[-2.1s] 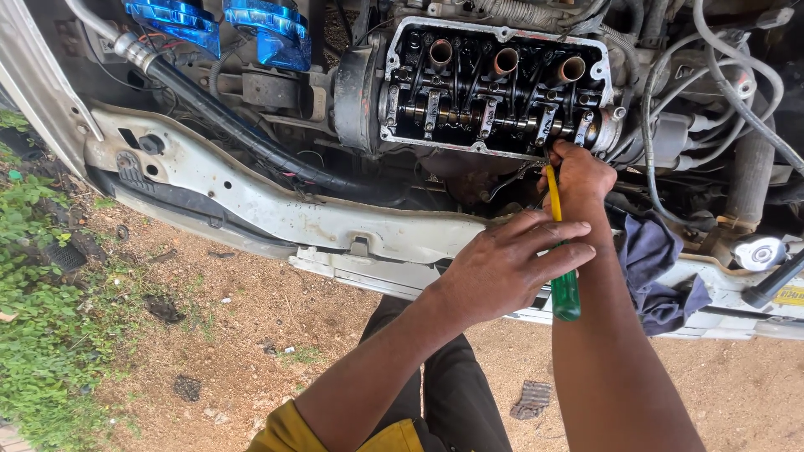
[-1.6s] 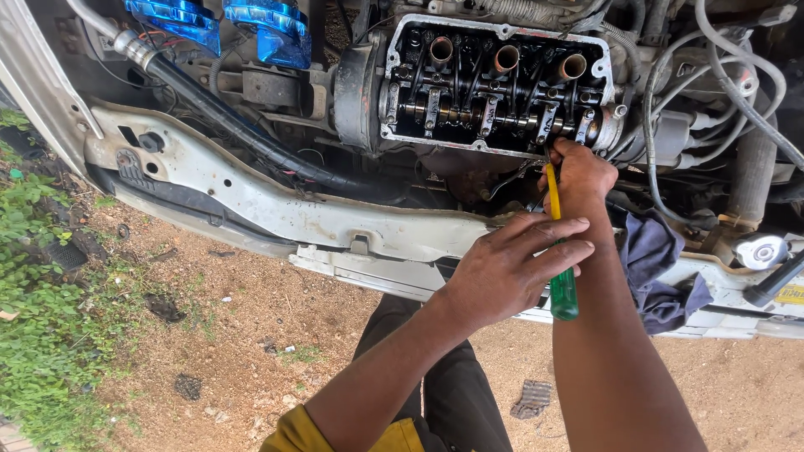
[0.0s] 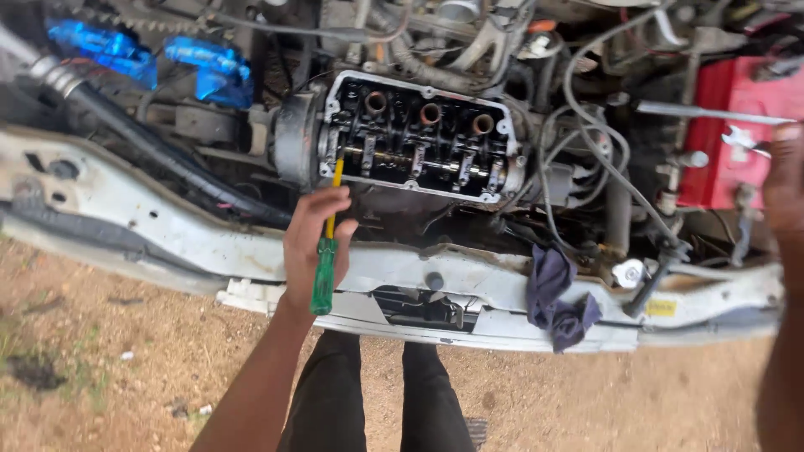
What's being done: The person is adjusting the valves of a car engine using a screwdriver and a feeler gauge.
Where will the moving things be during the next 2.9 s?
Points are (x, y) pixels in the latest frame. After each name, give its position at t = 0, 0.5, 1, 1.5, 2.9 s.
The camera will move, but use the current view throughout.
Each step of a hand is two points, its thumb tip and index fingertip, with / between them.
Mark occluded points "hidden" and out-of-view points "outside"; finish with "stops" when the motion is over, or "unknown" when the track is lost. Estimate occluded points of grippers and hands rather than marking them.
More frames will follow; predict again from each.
green-handled screwdriver with yellow shaft: (328, 239) (324, 235) (331, 231) (339, 230) (343, 225)
left hand: (364, 228)/(350, 207) (343, 191)/(338, 179) (345, 190)/(344, 173) (361, 205)/(356, 189) (362, 195)/(355, 177)

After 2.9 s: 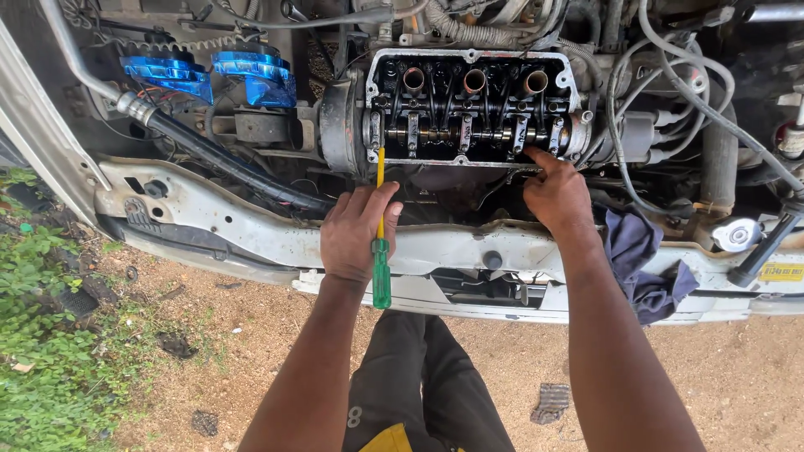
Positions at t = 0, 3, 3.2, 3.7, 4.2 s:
metal feeler gauge: hidden (713, 161) (611, 146) (551, 140) (562, 142)
right hand: (538, 183)/(529, 146) (759, 165)/(758, 162) (629, 145)/(628, 154) (562, 135)/(577, 142) (581, 137)/(587, 141)

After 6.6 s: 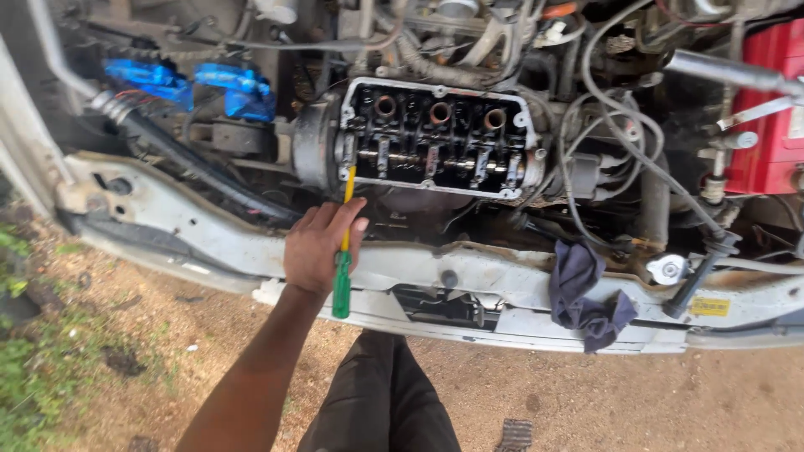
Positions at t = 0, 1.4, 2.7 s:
green-handled screwdriver with yellow shaft: (344, 245) outside outside
T-handle socket wrench: hidden (490, 316) (513, 310)
left hand: (360, 219)/(357, 200) outside/(519, 444) (495, 429)/(494, 400)

